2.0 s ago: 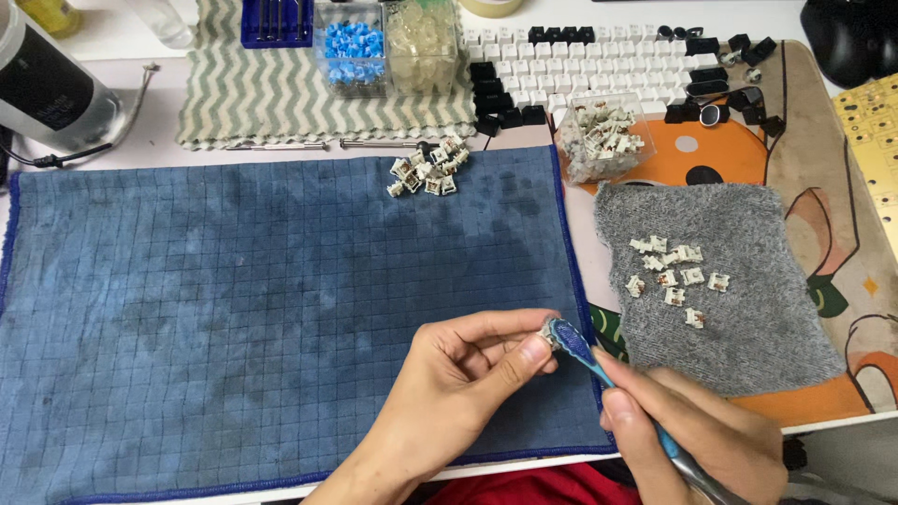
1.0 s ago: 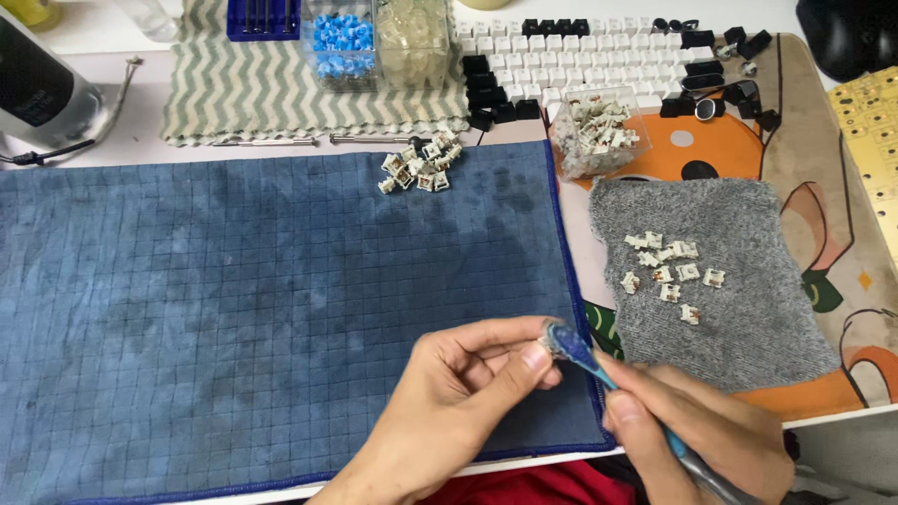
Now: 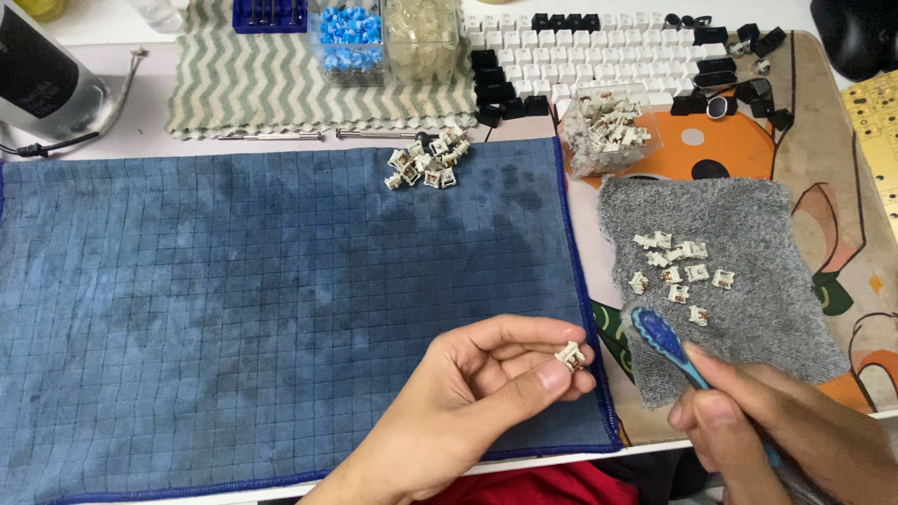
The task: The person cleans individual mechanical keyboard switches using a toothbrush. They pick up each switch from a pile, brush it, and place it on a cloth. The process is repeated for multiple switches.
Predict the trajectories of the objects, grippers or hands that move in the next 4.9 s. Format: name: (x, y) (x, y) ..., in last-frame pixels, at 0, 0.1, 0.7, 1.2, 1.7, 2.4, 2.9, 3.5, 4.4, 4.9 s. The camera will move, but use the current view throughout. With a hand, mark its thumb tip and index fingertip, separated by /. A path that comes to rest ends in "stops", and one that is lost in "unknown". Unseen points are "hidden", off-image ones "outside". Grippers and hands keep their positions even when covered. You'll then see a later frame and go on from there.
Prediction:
blue toothbrush: (718, 403) (708, 410) (726, 450) (764, 419) (660, 394) (794, 340) (779, 390) (678, 432) (655, 423) (660, 429)
white keyboard switch: (570, 356) (566, 357) (546, 412) (533, 386) (552, 384) (685, 274) stops
white keyboard switch: (393, 181) (393, 181) (393, 181) (393, 181) (393, 181) (393, 180) (499, 317) (527, 362) (547, 346) (546, 353)
left hand: (559, 377)/(580, 337) (564, 386)/(569, 324) (533, 420)/(576, 328) (528, 395)/(549, 301) (556, 402)/(529, 288) (395, 194)/(383, 174) (526, 342)/(505, 303) (551, 404)/(514, 364) (544, 374)/(556, 324) (548, 378)/(519, 263)
right hand: (712, 395)/(669, 338) (694, 406)/(658, 357) (653, 433)/(608, 409) (656, 384)/(626, 360) (582, 395)/(574, 364) (729, 285)/(742, 246) (727, 357)/(732, 282) (623, 402)/(602, 365) stops

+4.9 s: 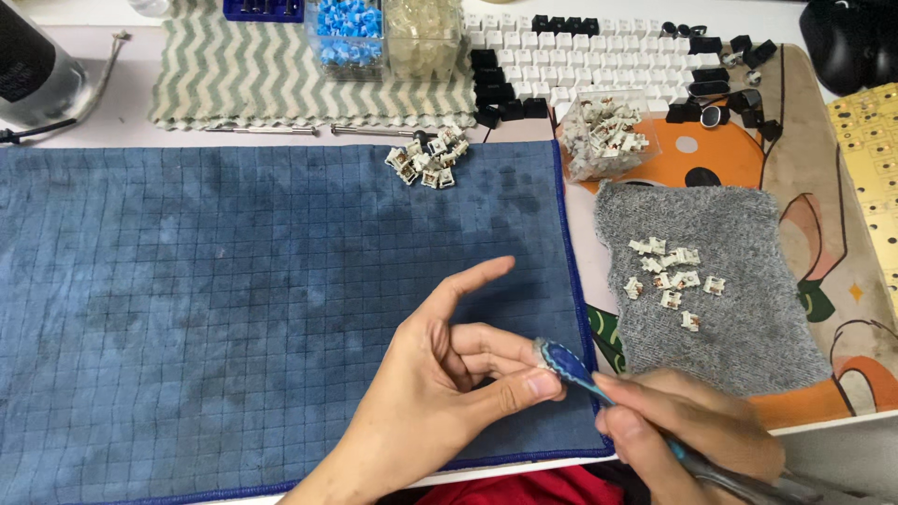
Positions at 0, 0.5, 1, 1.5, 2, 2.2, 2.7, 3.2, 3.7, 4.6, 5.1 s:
blue toothbrush: (657, 436) (678, 447) (702, 424) (702, 428) (686, 433) (677, 436) (662, 442) (714, 397) (631, 393) (806, 342) (755, 375)
white keyboard switch: (544, 359) (533, 374) (525, 395) (515, 401) (516, 402) (512, 403) (520, 397) (528, 391) (539, 387) (708, 298) (708, 298)
left hand: (548, 385)/(518, 267) (539, 395)/(509, 242) (506, 428)/(560, 289) (500, 427)/(538, 276) (492, 416)/(540, 273) (494, 415)/(541, 275) (503, 428)/(554, 290) (515, 411)/(522, 257) (545, 405)/(525, 292) (425, 246)/(412, 223) (402, 189)/(405, 178)
right hand: (616, 408)/(598, 375) (613, 414)/(591, 384) (615, 408)/(583, 394) (613, 415)/(573, 400) (606, 417)/(568, 403) (600, 419)/(566, 403) (591, 428)/(557, 410) (646, 384)/(614, 355) (567, 402)/(549, 377) (742, 298)/(747, 258) (718, 329)/(676, 289)

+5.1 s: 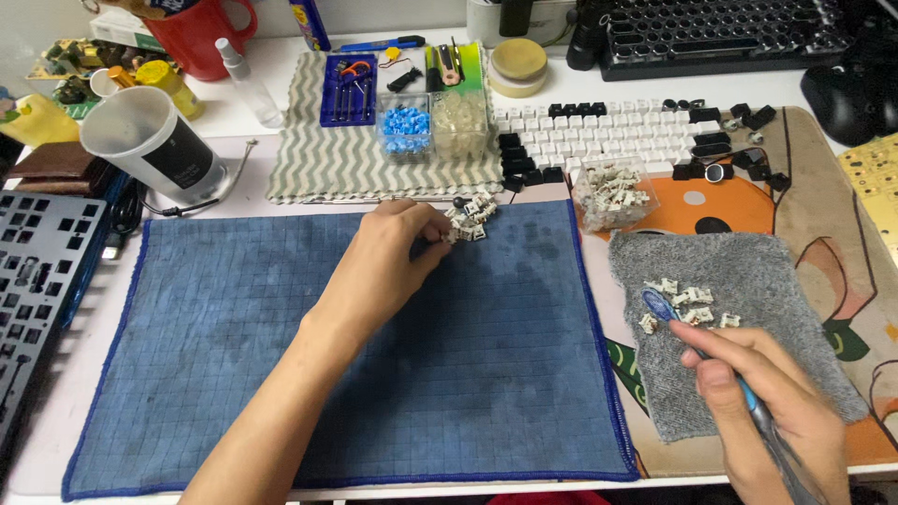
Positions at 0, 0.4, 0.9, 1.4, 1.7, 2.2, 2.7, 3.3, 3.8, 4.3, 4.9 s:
blue toothbrush: (747, 400) (697, 435) (660, 455) (642, 450) (636, 444) (654, 452) (655, 445) (663, 448) (682, 433) (682, 432) (677, 444)
white keyboard switch: (446, 231) (515, 339) (557, 370) (557, 377) (558, 376) (562, 379) (562, 376) (553, 367) (529, 388) (539, 407) (534, 410)
left hand: (442, 247)/(444, 239) (515, 350)/(520, 331) (563, 399)/(559, 372) (544, 387)/(532, 336) (543, 383)/(510, 309) (551, 388)/(510, 306) (549, 386)/(511, 309) (545, 381)/(505, 306) (525, 405)/(518, 299) (533, 417)/(531, 303) (530, 428)/(538, 303)
right hand: (705, 357)/(674, 326) (650, 414)/(647, 363) (624, 428)/(608, 395) (618, 433)/(602, 391) (613, 421)/(602, 392) (624, 427)/(608, 396) (618, 423)/(602, 393) (617, 414)/(599, 388) (612, 417)/(593, 407) (606, 420)/(582, 409) (604, 423)/(580, 412)

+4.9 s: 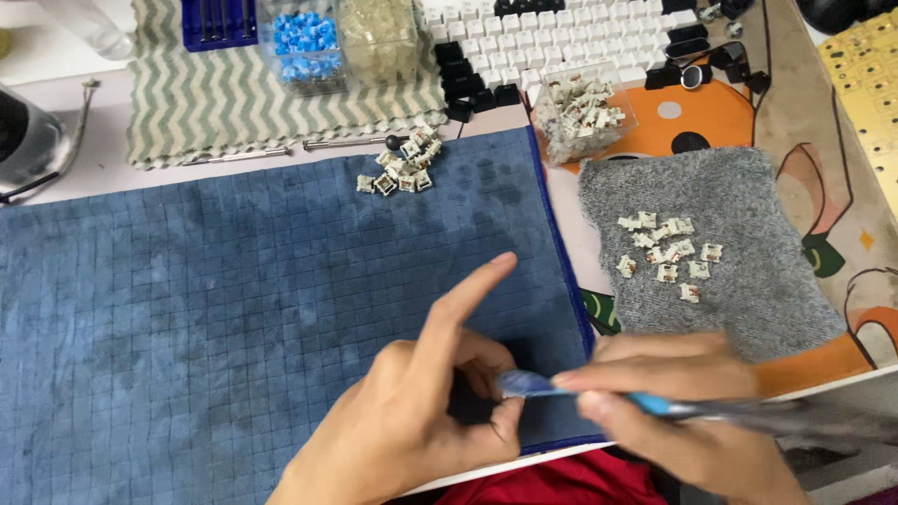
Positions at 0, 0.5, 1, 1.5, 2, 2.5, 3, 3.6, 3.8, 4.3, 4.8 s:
blue toothbrush: (673, 408) (805, 411) (862, 381) (792, 342) (814, 347) (726, 410) (704, 424) (706, 423) (718, 425) (740, 423) (754, 421)
white keyboard switch: (508, 389) (509, 330) (699, 280) (691, 267) stops
white keyboard switch: (365, 184) (365, 184) (365, 184) (365, 184) (383, 216) (578, 304) (579, 324) (580, 335) (573, 330) (565, 323) (590, 354)
left hand: (505, 412)/(501, 263) (521, 345)/(524, 317) (713, 288)/(723, 265) (377, 206)/(361, 154) (382, 233)/(371, 170) (570, 319)/(588, 297) (587, 347)/(595, 312) (584, 353)/(593, 321) (578, 346)/(586, 317) (568, 341)/(582, 311) (595, 368)/(578, 267)
right hand: (588, 393)/(560, 382) (707, 369)/(683, 352) (794, 325)/(779, 300) (778, 317)/(763, 294) (785, 320)/(785, 286) (704, 378)/(686, 323) (685, 396)/(659, 365) (678, 395)/(651, 363) (683, 391)/(660, 363) (700, 391)/(678, 363) (725, 399)/(697, 362)

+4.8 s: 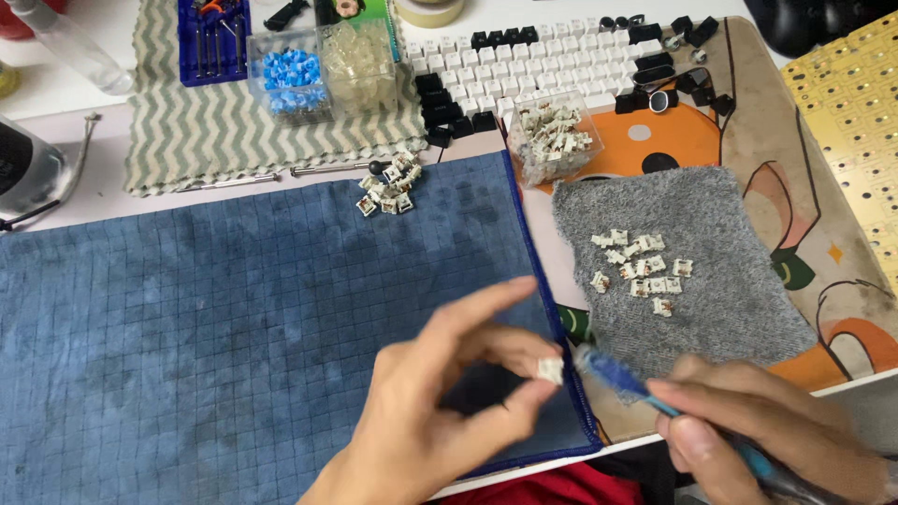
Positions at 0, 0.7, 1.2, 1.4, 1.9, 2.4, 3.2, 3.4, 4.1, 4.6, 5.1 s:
blue toothbrush: (709, 435) (676, 448) (685, 432) (687, 429) (764, 436) (827, 395) (792, 374) (778, 344) (700, 438) (661, 460) (659, 450)
white keyboard switch: (550, 370) (521, 407) (536, 396) (534, 390) (531, 356) (695, 247) (674, 237) stops
white keyboard switch: (368, 205) (368, 205) (368, 205) (368, 205) (368, 205) (368, 205) (368, 205) (368, 205) (527, 334) (550, 380) (565, 379)
left hand: (548, 384)/(528, 287) (526, 418)/(533, 281) (525, 412)/(527, 275) (519, 413)/(542, 290) (546, 376)/(523, 288) (702, 260)/(701, 248) (401, 227)/(382, 183) (373, 222)/(345, 170) (534, 366)/(536, 321) (558, 411)/(545, 337) (573, 414)/(550, 307)
right hand: (682, 413)/(656, 378) (622, 428)/(581, 405) (633, 418)/(598, 389) (626, 409)/(592, 388) (671, 396)/(647, 368) (774, 327)/(760, 298) (764, 328)/(756, 298) (768, 328)/(759, 298) (675, 404)/(657, 361) (634, 430)/(606, 395) (631, 423)/(607, 388)

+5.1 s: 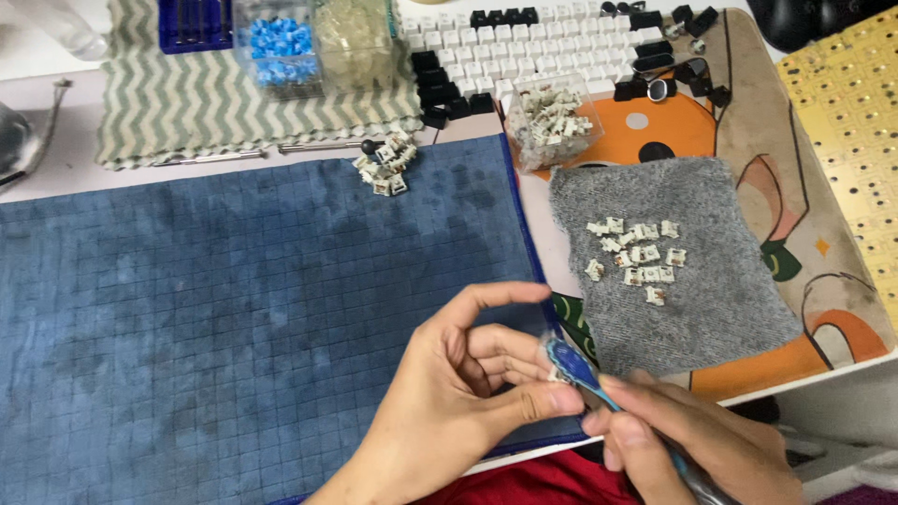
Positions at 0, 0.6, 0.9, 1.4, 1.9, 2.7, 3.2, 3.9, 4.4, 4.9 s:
blue toothbrush: (652, 440) (701, 449) (660, 448) (659, 452) (695, 446) (670, 450) (666, 450) (717, 448) (786, 427) (779, 412)
white keyboard switch: (560, 369) (560, 375) (557, 368) (552, 371) (558, 375) (528, 390) (531, 403) (533, 393) (666, 250) hidden
left hand: (569, 404)/(546, 295) (566, 403)/(547, 300) (568, 400)/(540, 300) (559, 403)/(539, 302) (561, 409)/(548, 343) (525, 410)/(531, 268) (528, 432)/(532, 257) (553, 399)/(531, 260) (671, 278)/(689, 237) (608, 238)/(622, 208)
right hand: (625, 413)/(602, 378) (670, 425)/(648, 380) (630, 419)/(615, 391) (631, 425)/(615, 390) (662, 422)/(643, 382) (612, 429)/(587, 406) (601, 435)/(577, 413) (639, 420)/(603, 395) (719, 365)/(698, 338) (722, 356)/(698, 336)

